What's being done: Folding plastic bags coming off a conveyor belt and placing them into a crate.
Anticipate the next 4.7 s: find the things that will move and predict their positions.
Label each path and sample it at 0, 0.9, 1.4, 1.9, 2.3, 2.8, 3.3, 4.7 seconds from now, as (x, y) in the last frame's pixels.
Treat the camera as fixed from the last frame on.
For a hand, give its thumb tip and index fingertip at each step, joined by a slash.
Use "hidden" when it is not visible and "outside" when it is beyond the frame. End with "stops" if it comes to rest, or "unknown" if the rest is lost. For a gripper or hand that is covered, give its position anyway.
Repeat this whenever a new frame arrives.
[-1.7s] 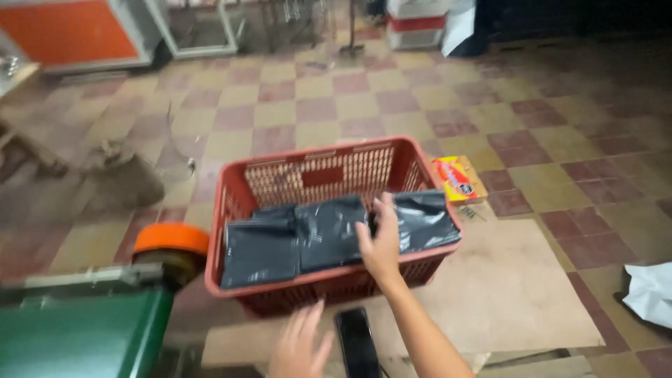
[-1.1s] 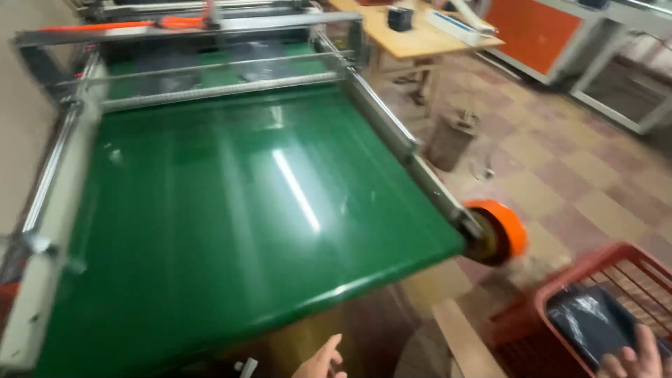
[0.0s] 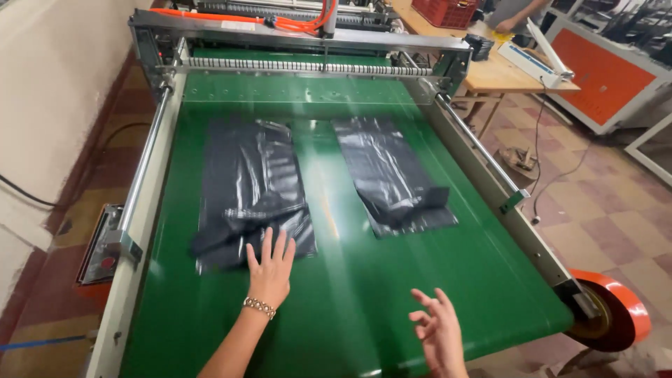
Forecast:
black plastic bag: (252, 191) (258, 257) (253, 242) (259, 232) (249, 258) (253, 257) stops
left hand: (275, 270)/(292, 242) (272, 305)/(261, 294) (268, 318)/(259, 301) (306, 324)/(285, 302) (282, 330)/(272, 311) (268, 311)/(266, 317) (264, 313)/(264, 313) (306, 350)/(291, 301)
right hand: (432, 299)/(436, 289) (325, 293)/(326, 284) (309, 301)/(316, 293) (311, 287)/(316, 276) (315, 290)/(311, 276) (325, 300)/(328, 290) (312, 291)/(312, 272) (312, 301)/(322, 284)

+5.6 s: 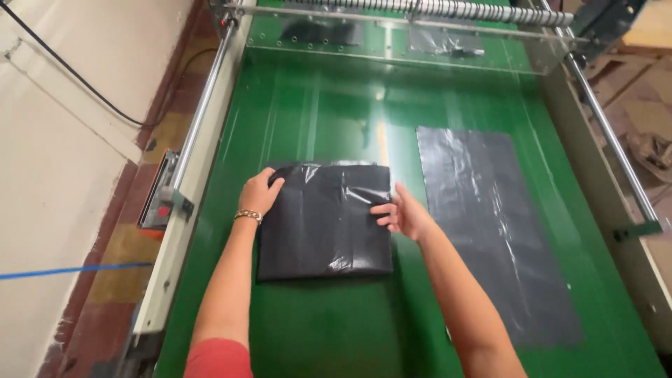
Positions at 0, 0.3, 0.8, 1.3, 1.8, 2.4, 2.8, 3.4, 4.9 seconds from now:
black plastic bag: (326, 220) (325, 214) (323, 205) (320, 238) (320, 241) (337, 266) (344, 260) (350, 272) (350, 272)
black plastic bag: (496, 233) (496, 233) (496, 233) (496, 233) (496, 233) (496, 233) (496, 233) (482, 229) (460, 288)
left hand: (282, 179)/(276, 176) (285, 176)/(279, 174) (330, 220)/(332, 215) (259, 216)/(266, 217) (323, 245)/(314, 216) (324, 303)/(312, 300) (319, 248)/(307, 249) (491, 360)/(488, 315) (424, 232)/(410, 221)
right hand: (397, 183)/(379, 200) (364, 180)/(372, 159) (359, 178)/(359, 168) (372, 258)/(366, 254) (312, 250)/(326, 217) (316, 314)/(309, 306) (351, 272)/(352, 266) (544, 316)/(563, 324) (497, 241)/(508, 219)

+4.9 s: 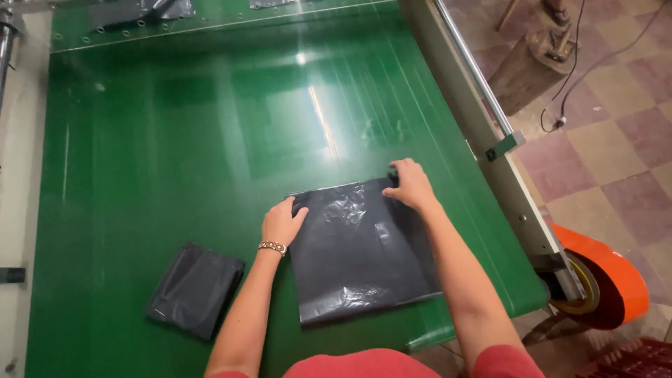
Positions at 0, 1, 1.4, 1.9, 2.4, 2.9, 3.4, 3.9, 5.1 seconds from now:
black plastic bag: (195, 290) (195, 290) (195, 290) (195, 290) (195, 290) (191, 300) (197, 288) outside outside
black plastic bag: (362, 250) (361, 273) (365, 269) (384, 269) (398, 281) (204, 282) (207, 274) (298, 366) outside
left hand: (305, 209)/(293, 200) (303, 261)/(302, 252) (337, 302)/(331, 304) (358, 234)/(354, 261) (386, 260)/(376, 255) (187, 266)/(168, 263) (203, 257)/(181, 249) (283, 346)/(282, 340) outside
right hand: (384, 193)/(391, 167) (420, 280)/(414, 279) (377, 316)/(365, 285) (394, 301)/(386, 298) (408, 287)/(406, 284) (230, 286)/(238, 269) (226, 279)/(247, 256) (299, 374)/(317, 316) outside

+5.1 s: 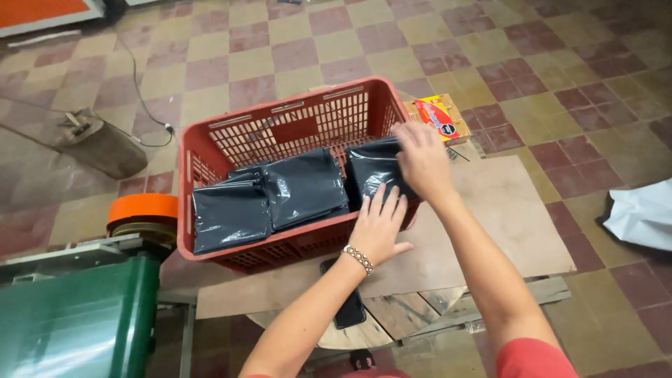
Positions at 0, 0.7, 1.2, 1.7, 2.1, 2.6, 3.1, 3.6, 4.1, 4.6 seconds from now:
left hand: (410, 251)/(405, 200) (297, 346)/(289, 309) outside outside outside outside outside outside outside outside

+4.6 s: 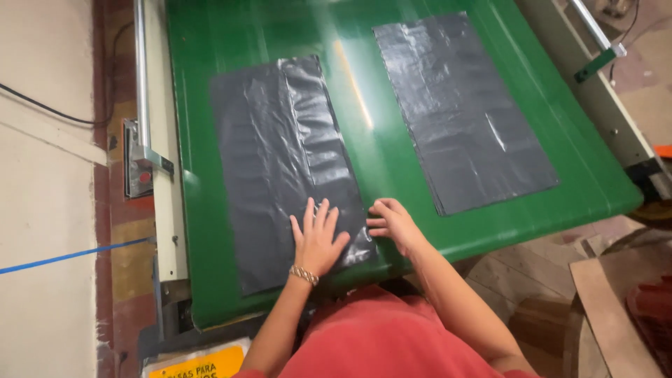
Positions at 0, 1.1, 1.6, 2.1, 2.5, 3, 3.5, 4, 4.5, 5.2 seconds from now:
black plastic bag: (289, 173) (297, 180) (297, 161) (298, 147) (297, 143) (292, 162) (296, 164) (300, 164) (329, 180) (316, 184)
black plastic bag: (464, 113) (464, 113) (464, 113) (464, 113) (464, 113) (464, 113) (464, 113) (464, 113) (464, 113) (449, 120)
left hand: (346, 236)/(336, 213) (264, 289)/(269, 274) (249, 164)/(239, 157) (244, 118)/(239, 118) (264, 127)/(270, 136) (229, 157)/(241, 158) (306, 174)/(296, 152) (276, 209)/(271, 208) (297, 170)/(298, 180) (459, 213)/(455, 182)
right hand: (374, 204)/(375, 203) (372, 234)/(364, 213) (386, 133)/(381, 162) (327, 102)/(332, 81) (322, 108)/(322, 97) (344, 168)/(339, 166) (283, 176)/(280, 149) (311, 204)/(292, 176) (344, 196)/(340, 192) (519, 177)/(548, 173)

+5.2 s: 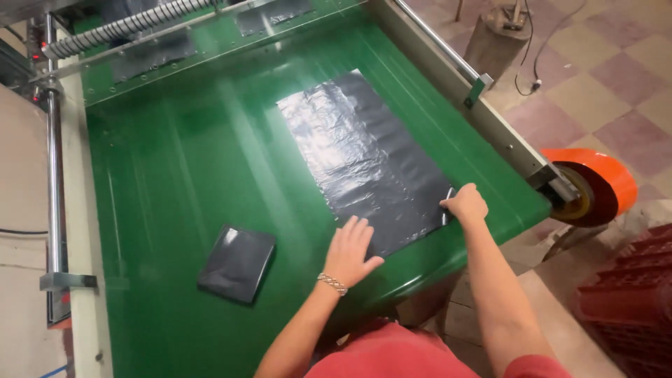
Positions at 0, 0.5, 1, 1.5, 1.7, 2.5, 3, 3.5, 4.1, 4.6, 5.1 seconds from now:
black plastic bag: (365, 163) (365, 155) (365, 205) (355, 198) (356, 195) (361, 211) (362, 212) (380, 215) (394, 201) (383, 208) (266, 239)
left hand: (378, 258)/(367, 229) (367, 246)/(367, 234) (319, 193)/(310, 191) (300, 161)/(294, 165) (295, 159)/(288, 163) (281, 200)/(311, 195) (335, 244)/(332, 237) (372, 225)/(372, 231) (374, 196)/(359, 191) (344, 224)/(337, 223) (221, 241)/(210, 239)
right hand: (440, 204)/(465, 194) (449, 174)/(450, 168) (420, 162)/(417, 159) (372, 132)/(378, 123) (362, 138)/(364, 119) (408, 197)/(406, 196) (406, 217)/(398, 207) (388, 255)/(377, 249) (409, 208)/(404, 211) (376, 220)/(382, 192) (257, 251)/(264, 242)

